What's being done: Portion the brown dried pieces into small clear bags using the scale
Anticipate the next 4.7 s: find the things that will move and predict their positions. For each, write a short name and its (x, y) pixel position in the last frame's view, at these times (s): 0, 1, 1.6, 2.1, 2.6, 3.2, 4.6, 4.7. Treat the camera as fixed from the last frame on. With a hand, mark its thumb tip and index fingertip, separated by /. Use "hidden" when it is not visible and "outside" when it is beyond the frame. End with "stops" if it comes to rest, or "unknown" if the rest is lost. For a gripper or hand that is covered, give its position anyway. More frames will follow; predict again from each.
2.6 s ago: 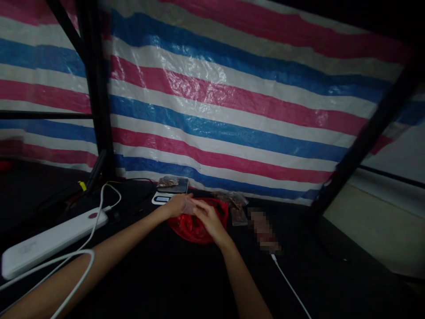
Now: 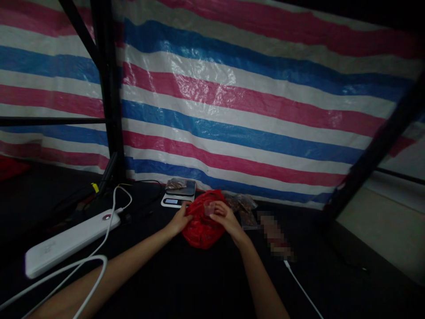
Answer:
red plastic bag: (202, 222) (221, 251) (221, 251) (221, 251) (221, 251) (226, 250) (194, 215) (195, 215)
small clear bag of brown pieces: (176, 184) (189, 186) (199, 222) (197, 222) (181, 184) (173, 185) stops
small clear plastic cup: (210, 209) (217, 195) (210, 203) (214, 203) (223, 198) (240, 193) (215, 206) (216, 205)
left hand: (195, 216)/(194, 207) (193, 188)/(194, 182) (203, 218)/(209, 210) (202, 216)/(209, 208) (186, 188)/(184, 177) (231, 237)/(237, 214) (189, 203)/(187, 189) (188, 203)/(188, 191)
right hand: (210, 217)/(211, 205) (222, 201)/(222, 195) (217, 204)/(213, 196) (221, 200)/(216, 195) (228, 199)/(226, 194) (245, 195)/(239, 191) (218, 206)/(216, 198) (218, 207)/(216, 199)

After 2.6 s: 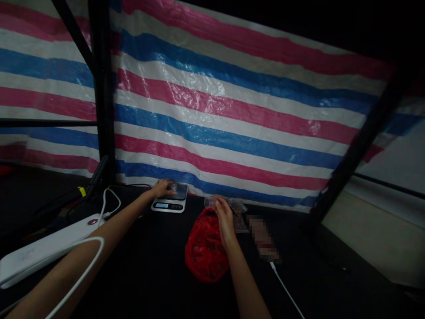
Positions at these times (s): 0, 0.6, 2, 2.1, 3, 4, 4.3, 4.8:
red plastic bag: (207, 248) (209, 250) (180, 217) (181, 217) (185, 219) (177, 237) (176, 237) (179, 242)
small clear bag of brown pieces: (172, 188) (164, 189) stops
small clear plastic cup: (212, 201) (228, 196) (205, 209) (205, 209) (206, 214) (216, 204) stops
left hand: (177, 192)/(176, 182) (220, 240)/(227, 218) (179, 207)/(178, 193) (178, 207)/(178, 195) (178, 206)/(183, 202) (203, 224)/(199, 218) (203, 217)/(205, 216) (209, 229)/(209, 226)
right hand: (217, 203)/(215, 197) (233, 199)/(228, 195) (207, 209)/(206, 202) (207, 210)/(206, 203) (202, 217)/(202, 213) (217, 215)/(219, 213) (220, 215)/(222, 213) (217, 216)/(218, 214)

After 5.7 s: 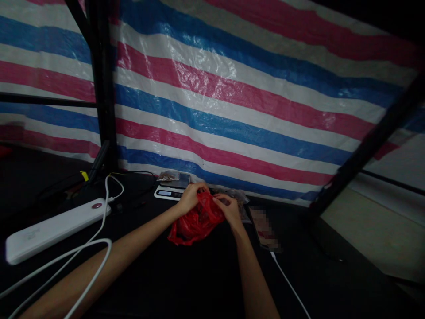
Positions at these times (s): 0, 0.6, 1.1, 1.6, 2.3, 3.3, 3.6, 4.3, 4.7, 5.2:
red plastic bag: (198, 219) (199, 213) (196, 211) (189, 216) (187, 217) (200, 214) (201, 212) (194, 212) (195, 204) (199, 194)
small clear plastic cup: (222, 200) (227, 197) (226, 197) (229, 198) (216, 203) hidden hidden hidden (206, 219) (207, 218)
left hand: (207, 194)/(210, 194) (202, 186)/(203, 186) (197, 182)/(196, 182) (195, 206)/(191, 197) (194, 208)/(196, 194) (198, 193)/(205, 194) (200, 192)/(202, 188) (190, 204)/(192, 202) (186, 200)/(189, 192) (198, 206)/(199, 194)
right hand: (215, 199)/(215, 200) (221, 196)/(223, 186) (215, 196)/(218, 189) (222, 194)/(222, 194) (208, 204)/(208, 203) (220, 193)/(218, 192) (220, 193)/(218, 192) (196, 219)/(203, 220) (204, 224)/(202, 219) (213, 187)/(213, 191)

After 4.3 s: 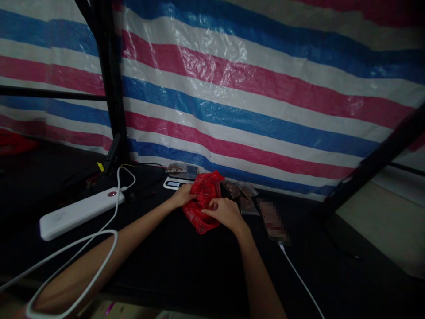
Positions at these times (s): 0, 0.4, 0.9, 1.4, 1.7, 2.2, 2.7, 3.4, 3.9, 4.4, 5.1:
red plastic bag: (202, 202) (202, 195) (207, 185) (213, 197) (209, 213) (213, 197) (214, 191) (215, 195) (208, 194) (209, 195) (209, 198)
small clear plastic cup: hidden (213, 209) (214, 208) (215, 206) (216, 204) (211, 205) hidden hidden (217, 196) (221, 195) (221, 198)
left hand: (198, 195)/(199, 193) (194, 191)/(197, 183) (205, 197)/(207, 186) (208, 198)/(208, 186) (205, 195)/(208, 184) (201, 191)/(204, 188) (202, 190)/(205, 188) (207, 189)/(208, 185) (201, 184)/(206, 185) (204, 191)/(204, 188) (202, 196)/(203, 193)
right hand: (204, 209)/(211, 210) (211, 214)/(209, 209) (220, 178)/(220, 182) (229, 204)/(228, 203) (210, 222)/(203, 199) (209, 202)/(209, 187) (215, 196)/(211, 190) (213, 196)/(211, 191) (213, 202)/(213, 194) (218, 199)/(221, 192) (217, 201)/(217, 191)

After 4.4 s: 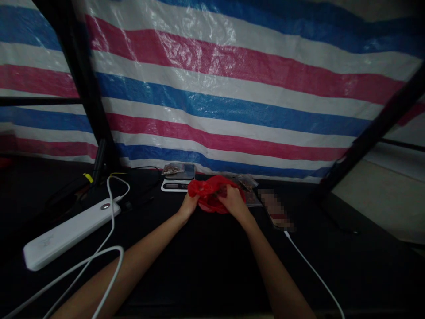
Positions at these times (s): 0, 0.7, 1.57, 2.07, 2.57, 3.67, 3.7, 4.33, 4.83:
right hand: (220, 196)/(221, 188) (219, 198)/(217, 188) (216, 205)/(214, 194) (213, 203)/(213, 195) (215, 198)/(215, 189) (216, 204)/(217, 194) stops

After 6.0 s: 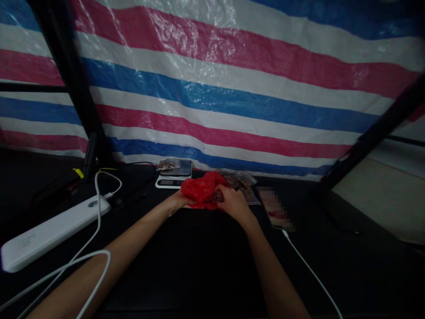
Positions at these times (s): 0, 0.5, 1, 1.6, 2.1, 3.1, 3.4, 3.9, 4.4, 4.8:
red plastic bag: (203, 191) (205, 190) (207, 190) (198, 185) (199, 182) (219, 223) stops
small clear bag of brown pieces: (168, 165) (168, 165) (168, 165) (168, 165) (168, 165) (172, 164) (174, 168) (194, 198) stops
small clear plastic cup: (218, 195) hidden hidden (220, 190) (221, 178) (215, 176) (215, 176) (211, 176) (206, 183) (203, 185)
right hand: (220, 201)/(216, 193) (218, 196)/(216, 198) (211, 201)/(210, 193) (216, 200)/(215, 188) (216, 186)/(218, 174) (214, 182)/(215, 169) (212, 182)/(214, 170) (212, 182)/(213, 168) (209, 187)/(204, 174) (209, 190)/(201, 176)

